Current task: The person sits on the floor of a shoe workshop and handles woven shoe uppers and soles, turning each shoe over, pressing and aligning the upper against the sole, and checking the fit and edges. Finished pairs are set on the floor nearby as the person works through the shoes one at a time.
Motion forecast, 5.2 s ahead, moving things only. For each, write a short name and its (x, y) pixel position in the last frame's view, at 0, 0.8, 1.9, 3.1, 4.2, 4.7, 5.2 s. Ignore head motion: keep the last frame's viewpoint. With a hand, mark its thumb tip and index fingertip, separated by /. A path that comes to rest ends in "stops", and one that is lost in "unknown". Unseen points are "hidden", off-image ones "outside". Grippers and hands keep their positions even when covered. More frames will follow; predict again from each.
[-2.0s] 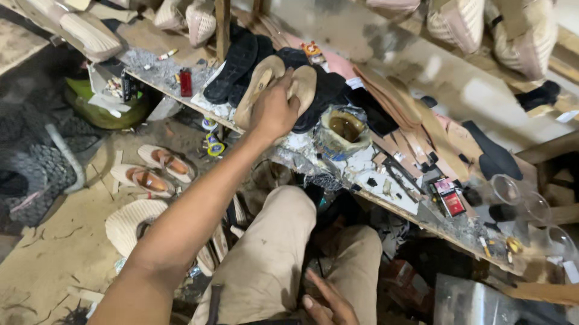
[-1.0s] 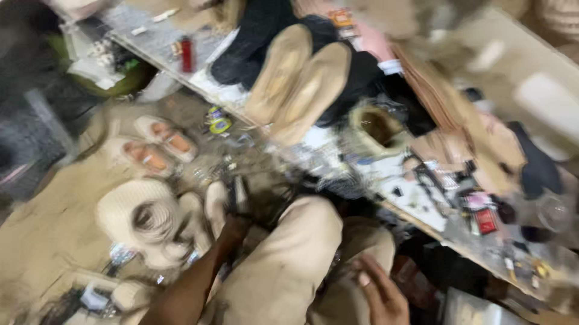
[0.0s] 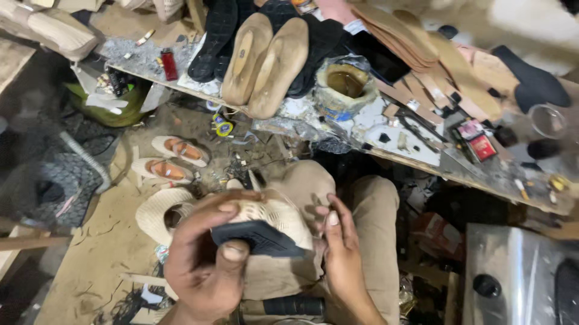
cream woven shoe with strap and black sole: (261, 226) (402, 268) (373, 256) (336, 229) (364, 241) (359, 249) (329, 241)
wooden shoe last: hidden (381, 239) hidden (354, 218) (381, 225) (376, 230) hidden
left hand: (257, 253)/(251, 226) (342, 231)/(350, 206) (378, 219)/(362, 193) (331, 179)/(349, 200) (372, 191)/(356, 179) (366, 187)/(360, 185) (336, 180)/(326, 174)
right hand: (329, 220)/(320, 201) (431, 219)/(423, 211) (394, 201)/(387, 195) (360, 201)/(357, 198) (390, 199)/(376, 198) (386, 207)/(374, 202) (350, 202)/(348, 198)

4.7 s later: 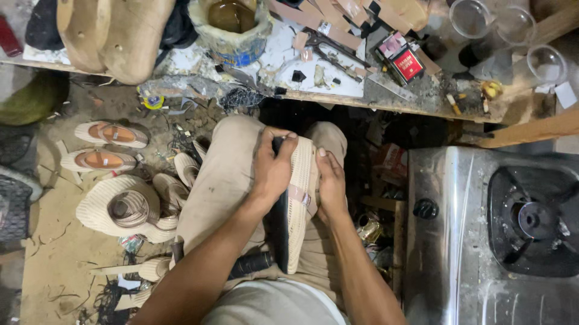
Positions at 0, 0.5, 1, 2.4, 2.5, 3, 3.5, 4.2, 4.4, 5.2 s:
cream woven shoe with strap and black sole: (293, 203) (268, 200) (271, 199) (321, 207) (321, 204) (322, 197) (311, 205) (307, 209) (300, 215) (394, 263)
wooden shoe last: (314, 179) hidden hidden hidden hidden hidden hidden hidden hidden (262, 226)
left hand: (294, 137)/(289, 135) (269, 133)/(259, 129) (278, 135)/(268, 132) (302, 144)/(298, 145) (298, 142)/(294, 142) (298, 144)/(295, 144) (291, 145)/(289, 141) (292, 139)/(295, 133) (316, 153)/(312, 136) (290, 234)/(308, 217)
right hand: (322, 152)/(311, 150) (293, 153)/(291, 150) (297, 152)/(296, 151) (288, 163)/(278, 156) (287, 161)/(281, 158) (286, 152)/(285, 156) (283, 156)/(273, 152) (274, 127)/(274, 123) (305, 147)/(312, 122) (433, 267)/(446, 227)

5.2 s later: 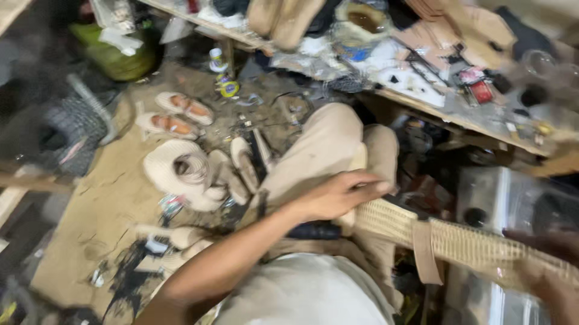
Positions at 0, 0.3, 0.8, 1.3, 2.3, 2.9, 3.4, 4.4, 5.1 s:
cream woven shoe with strap and black sole: (457, 244) (379, 186) (326, 163) (325, 111) (378, 38) (307, 46) (295, 49) (197, 141) (162, 115)
wooden shoe last: (355, 181) (356, 181) (357, 181) (360, 181) (360, 181) (360, 181) (360, 181) (360, 181) (353, 169)
left hand: (379, 191)/(386, 188) (344, 194)/(352, 183) (304, 186)/(319, 162) (303, 126)/(317, 137) (336, 91)/(338, 69) (260, 30)/(295, 26) (262, 70)/(272, 59) (210, 140)/(211, 140) (260, 132)/(259, 126)
right hand: (499, 246)/(512, 215) (412, 160)/(436, 119) (375, 157)/(359, 128) (417, 88)/(397, 58) (347, 139)/(340, 128) (347, 141)/(372, 92) (303, 145)/(303, 111) (340, 153)/(330, 142) (341, 185)/(363, 153)

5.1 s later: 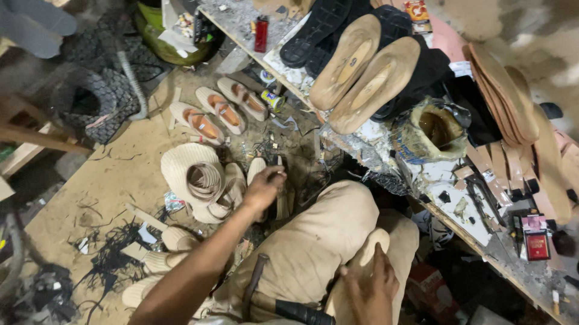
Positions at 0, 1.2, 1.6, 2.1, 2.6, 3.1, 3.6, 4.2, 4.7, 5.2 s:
wooden shoe last: (362, 275) hidden (390, 252) (369, 141) (332, 21) (308, 43) stops
left hand: (284, 175)/(284, 167) (382, 292)/(399, 279) (409, 220)/(416, 188) (338, 208)/(320, 151) (317, 57)/(308, 15) (230, 120)/(220, 98) (205, 251)/(199, 249) (199, 238)/(198, 233) (208, 240)/(204, 235) (274, 214)/(271, 208)
right hand: (344, 270)/(380, 245) (359, 257)/(355, 241) (372, 277)/(363, 252) (352, 217)/(345, 188) (358, 265)/(363, 252) (363, 268)/(369, 248) (357, 260)/(367, 241) (358, 263)/(366, 246) (362, 261)/(366, 249) (379, 267)/(381, 257)

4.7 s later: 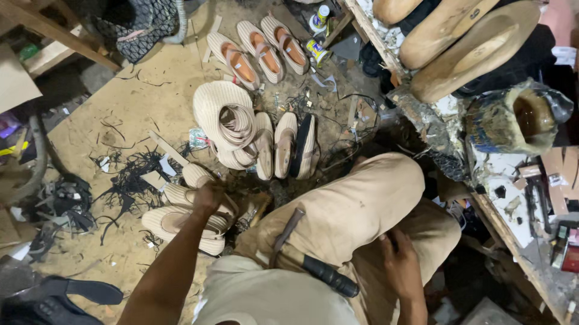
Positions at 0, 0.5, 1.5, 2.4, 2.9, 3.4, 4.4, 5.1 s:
cream woven shoe with strap and black sole: (285, 144) (288, 136) (361, 239) (374, 233) (357, 235) (355, 231) (382, 258) (373, 257)
wooden shoe last: hidden hidden (356, 209) (411, 236) (389, 237) (381, 234) hidden hidden
left hand: (229, 184)/(225, 179) (296, 173)/(294, 166) (336, 197)/(356, 172) (434, 208)/(419, 177) (423, 210)/(413, 184) (411, 204)/(400, 188) (424, 235)/(408, 213) (420, 211)/(403, 205)
right hand: (384, 236)/(389, 225) (395, 245)/(398, 236) (394, 238)/(347, 212) (392, 237)/(399, 225) (408, 231)/(407, 223) (404, 229)/(407, 221) (418, 194)/(408, 203) (382, 205)/(376, 203)

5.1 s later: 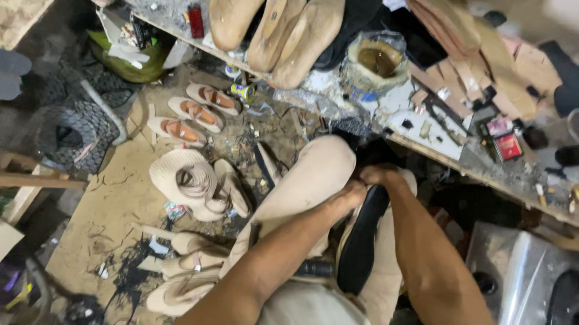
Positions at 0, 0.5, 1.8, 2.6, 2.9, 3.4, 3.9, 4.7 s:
cream woven shoe with strap and black sole: (360, 237) (356, 236) (360, 245) (346, 194) (359, 190) (391, 199) (385, 216) (373, 230)
left hand: (377, 175)/(365, 178) (365, 176)/(357, 173) (380, 185)/(390, 189) (329, 190)/(325, 136) (368, 213)/(365, 165) (372, 223)/(383, 166) (386, 207)/(382, 169) (386, 204)/(396, 160)
right hand: (348, 187)/(344, 188) (349, 174)/(338, 165) (346, 302)/(364, 260) (391, 254)/(406, 210) (382, 236)/(399, 186) (425, 207)/(432, 181) (440, 197)/(441, 180) (406, 190)/(412, 181)

